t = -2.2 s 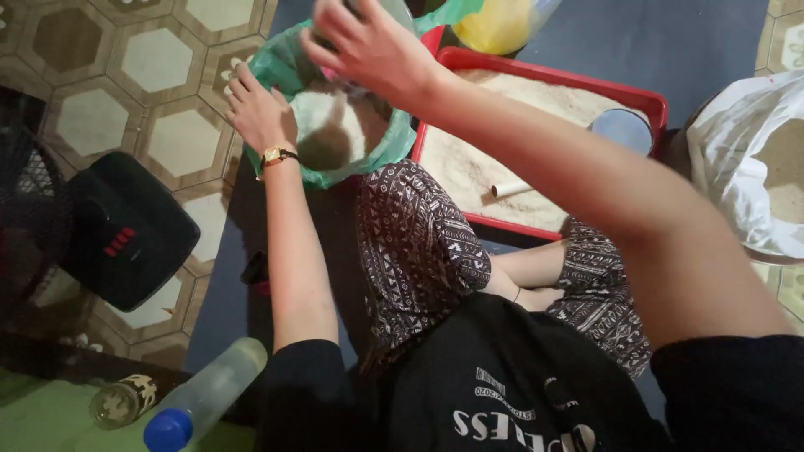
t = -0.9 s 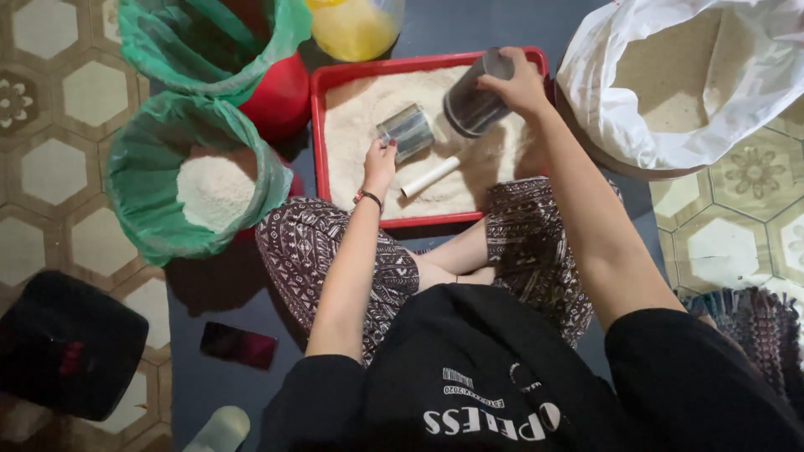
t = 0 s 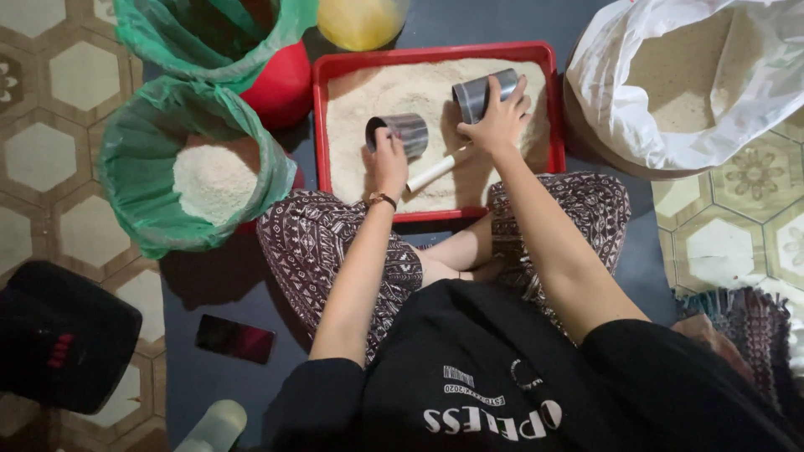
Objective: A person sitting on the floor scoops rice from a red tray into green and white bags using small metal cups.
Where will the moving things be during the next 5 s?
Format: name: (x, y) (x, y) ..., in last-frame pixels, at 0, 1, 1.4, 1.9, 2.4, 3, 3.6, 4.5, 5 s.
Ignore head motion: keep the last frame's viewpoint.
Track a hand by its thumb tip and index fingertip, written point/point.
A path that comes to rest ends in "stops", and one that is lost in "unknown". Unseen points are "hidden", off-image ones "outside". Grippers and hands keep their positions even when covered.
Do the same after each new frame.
small metal cup: (398, 134) (443, 133) (442, 122) (441, 137) (441, 137) (441, 137) (435, 142) (284, 102) (206, 123)
large metal cup: (486, 97) (517, 90) (486, 77) (489, 76) (523, 100) (510, 99) stops
white plastic tube: (438, 169) (438, 169) (438, 169) (438, 169) (452, 168) (422, 129) (437, 180) (451, 163) (451, 163)
left hand: (396, 138)/(395, 134) (454, 157)/(451, 153) (454, 154)/(452, 133) (435, 176)/(425, 163) (428, 175)/(426, 164) (415, 142)/(401, 124) (413, 158)/(420, 144) (244, 184)/(205, 167) (158, 182)/(95, 185)
right hand: (464, 128)/(492, 75) (518, 110)/(550, 65) (475, 127)/(482, 73) (489, 126)/(479, 76) (544, 105)/(561, 91) (444, 133)/(435, 116) (457, 184)/(449, 167) (321, 130)/(288, 54) (208, 119)/(166, 122)

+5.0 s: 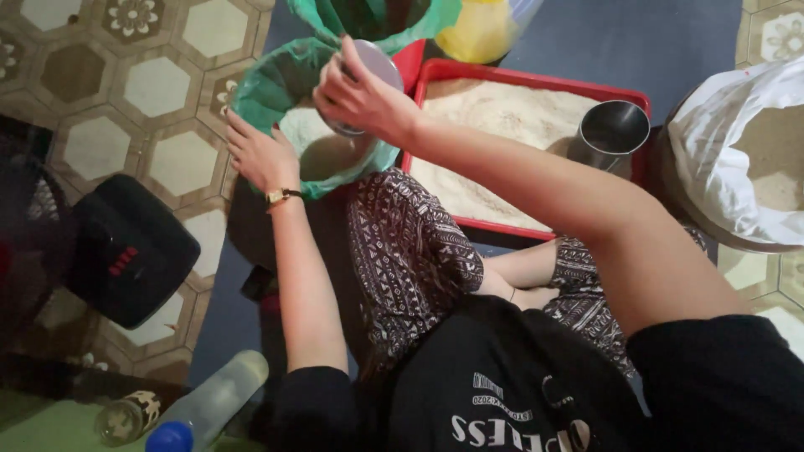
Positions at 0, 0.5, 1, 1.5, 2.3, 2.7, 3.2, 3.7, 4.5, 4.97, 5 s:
small metal cup: (364, 83) (488, 103) (523, 145) (493, 143) (531, 153) (536, 143) (538, 149) (530, 159) stops
large metal cup: (609, 136) (609, 136) (621, 142) (594, 138) (583, 149) (623, 156) (621, 126) (602, 112) (607, 145) stops
white plastic tube: (531, 187) (531, 187) (531, 187) (531, 187) (531, 187) (531, 187) (531, 187) (532, 190) (520, 164) (532, 134) (527, 135)
left hand: (273, 127)/(225, 113) (276, 120)/(242, 97) (505, 142)/(505, 105) (474, 132)/(471, 131) (527, 157)/(509, 142) (538, 164)/(548, 151) (537, 174)/(539, 162) (502, 180)/(499, 179) (509, 169)/(508, 156) (480, 148)/(472, 132) (480, 150)/(474, 134)
right hand: (354, 81)/(322, 73) (476, 139)/(504, 80) (613, 140)/(657, 122) (588, 143)/(632, 135) (557, 163)/(608, 138) (619, 159)/(666, 150) (588, 160)/(650, 112) (573, 154)/(631, 96) (539, 172)/(547, 149) (537, 145)/(541, 132) (536, 147)/(538, 132)

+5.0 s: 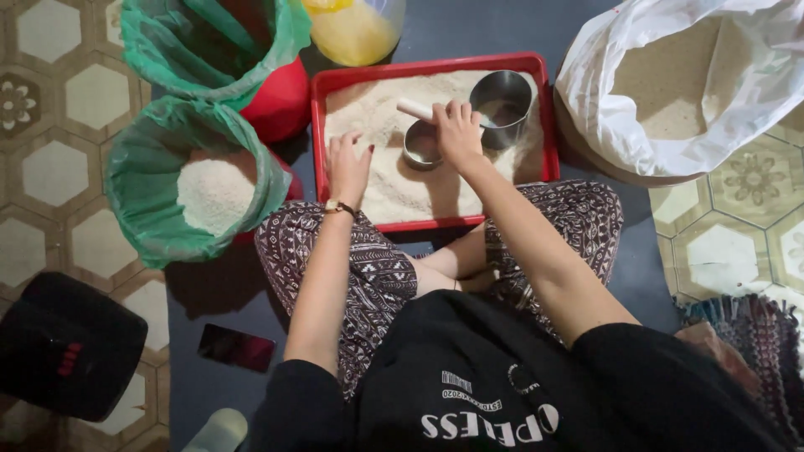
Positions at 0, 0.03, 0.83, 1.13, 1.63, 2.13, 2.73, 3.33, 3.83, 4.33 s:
small metal cup: (422, 146) (422, 146) (425, 143) (417, 131) (240, 124) (216, 111) (312, 108) (388, 132) (371, 136) (401, 135)
large metal cup: (501, 107) (501, 107) (501, 107) (501, 107) (501, 107) (501, 107) (501, 107) (507, 107) (503, 108) (479, 115)
white plastic tube: (433, 114) (430, 116) (427, 179) (433, 175) stops
left hand: (375, 146)/(363, 133) (376, 148)/(365, 134) (417, 166)/(410, 160) (413, 147)/(408, 141) (230, 173)/(179, 148) (180, 192)/(118, 195) (292, 152)/(264, 124) (378, 130)/(374, 122) (375, 133)/(367, 126) (388, 133)/(386, 132)
right hand: (436, 126)/(435, 112) (436, 128)/(433, 112) (437, 186)/(446, 149) (423, 169)/(447, 113) (286, 146)/(227, 81) (207, 99)/(191, 83) (333, 137)/(316, 76) (513, 109)/(547, 90) (513, 98)/(531, 89) (460, 120)/(499, 88)

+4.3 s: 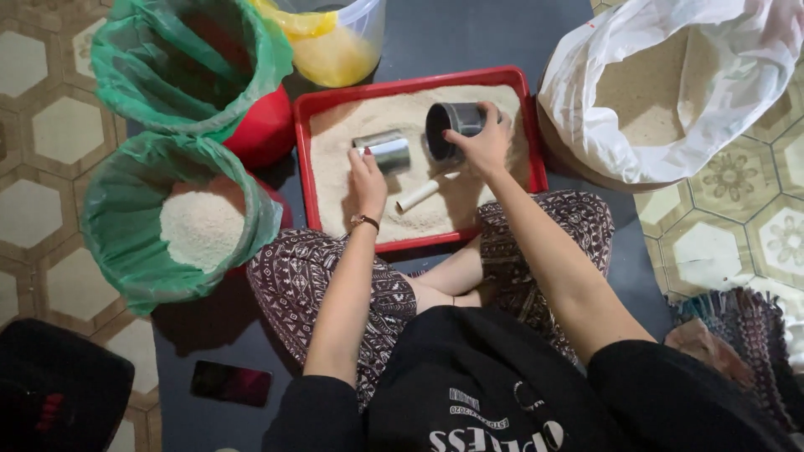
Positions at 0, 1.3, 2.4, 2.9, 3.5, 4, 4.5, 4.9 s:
small metal cup: (383, 153) (422, 148) (415, 150) (415, 150) (415, 150) (422, 156) (389, 143) (210, 228)
large metal cup: (460, 128) (492, 116) (478, 111) (478, 130) stops
white plastic tube: (425, 193) (425, 193) (433, 179) (409, 170) (413, 148) (458, 180) (429, 181) (429, 181)
left hand: (371, 151)/(369, 150) (436, 168)/(434, 161) (418, 193)/(408, 180) (399, 170)/(385, 160) (365, 163)/(358, 164) (436, 179)/(429, 160) (407, 168)/(388, 169) (226, 252)/(168, 245)
right hand: (441, 134)/(478, 101) (477, 133)/(514, 93) (485, 103)/(512, 100) (422, 191)/(420, 157) (422, 158)/(414, 143) (440, 201)/(436, 190) (425, 229)/(425, 219) (418, 209)/(412, 188)

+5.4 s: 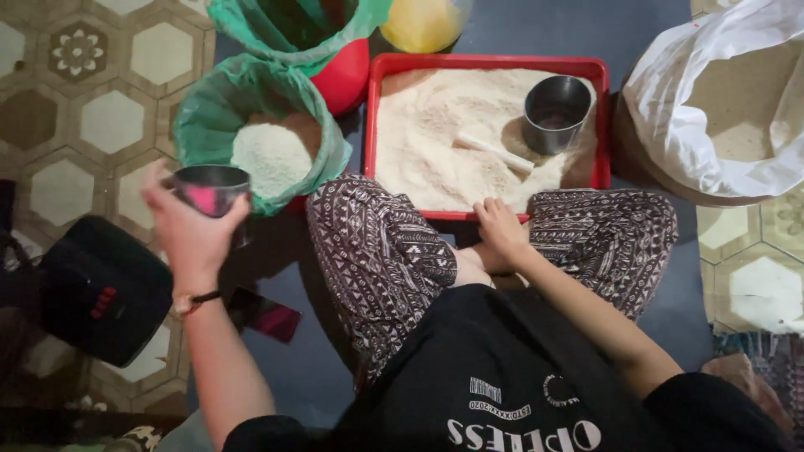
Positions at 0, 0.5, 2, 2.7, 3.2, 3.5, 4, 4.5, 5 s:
small metal cup: (214, 198) (236, 187) (208, 114) (471, 123) (443, 117) (436, 111) (441, 117) (436, 120) (438, 124)
left hand: (244, 199)/(162, 162) (263, 204)/(220, 148) (220, 158)/(191, 74) (470, 147)/(459, 109) (446, 137)/(434, 124) (441, 129)/(430, 125) (442, 131)/(433, 126) (435, 130)/(425, 129) (438, 136)/(426, 134)
right hand: (485, 226)/(479, 210) (485, 226)/(478, 211) (435, 225)/(434, 219) (449, 227)/(448, 210) (530, 214)/(542, 211) (525, 215)/(535, 211) (513, 225)/(534, 213) (455, 204)/(454, 200) (414, 210)/(408, 220)

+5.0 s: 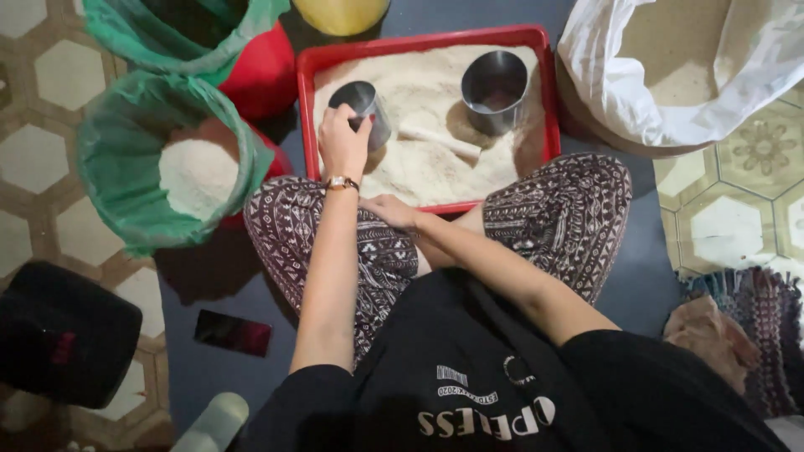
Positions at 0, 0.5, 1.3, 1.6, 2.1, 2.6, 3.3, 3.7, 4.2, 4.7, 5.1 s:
small metal cup: (359, 110) (347, 122) (379, 130) (437, 136) (396, 117) (425, 124) (440, 105) (427, 107) stops
large metal cup: (494, 92) (494, 92) (499, 85) (498, 82) (515, 85) (492, 110) (512, 69) (481, 58) (506, 87) (502, 73) (502, 73)
white plastic tube: (440, 139) (432, 132) (397, 73) (397, 73) (397, 73) (397, 73) (397, 73) (410, 72) (413, 82) (427, 63) (410, 79)
left hand: (368, 122)/(355, 121) (360, 125)/(353, 125) (384, 132)/(376, 128) (432, 140)/(428, 140) (384, 127)/(380, 123) (431, 134)/(419, 122) (443, 143)/(452, 120) (393, 88)/(392, 67) (411, 90)/(399, 79) (417, 80)/(412, 60) (389, 106)/(382, 91)
right hand: (360, 202)/(359, 212) (448, 142)/(454, 137) (507, 77)/(538, 45) (510, 87)/(525, 66) (488, 106)/(522, 61) (467, 124)/(509, 88) (477, 117)/(532, 61) (474, 120)/(478, 65) (519, 88)/(546, 86) (449, 105)/(442, 58) (432, 93)/(427, 76)

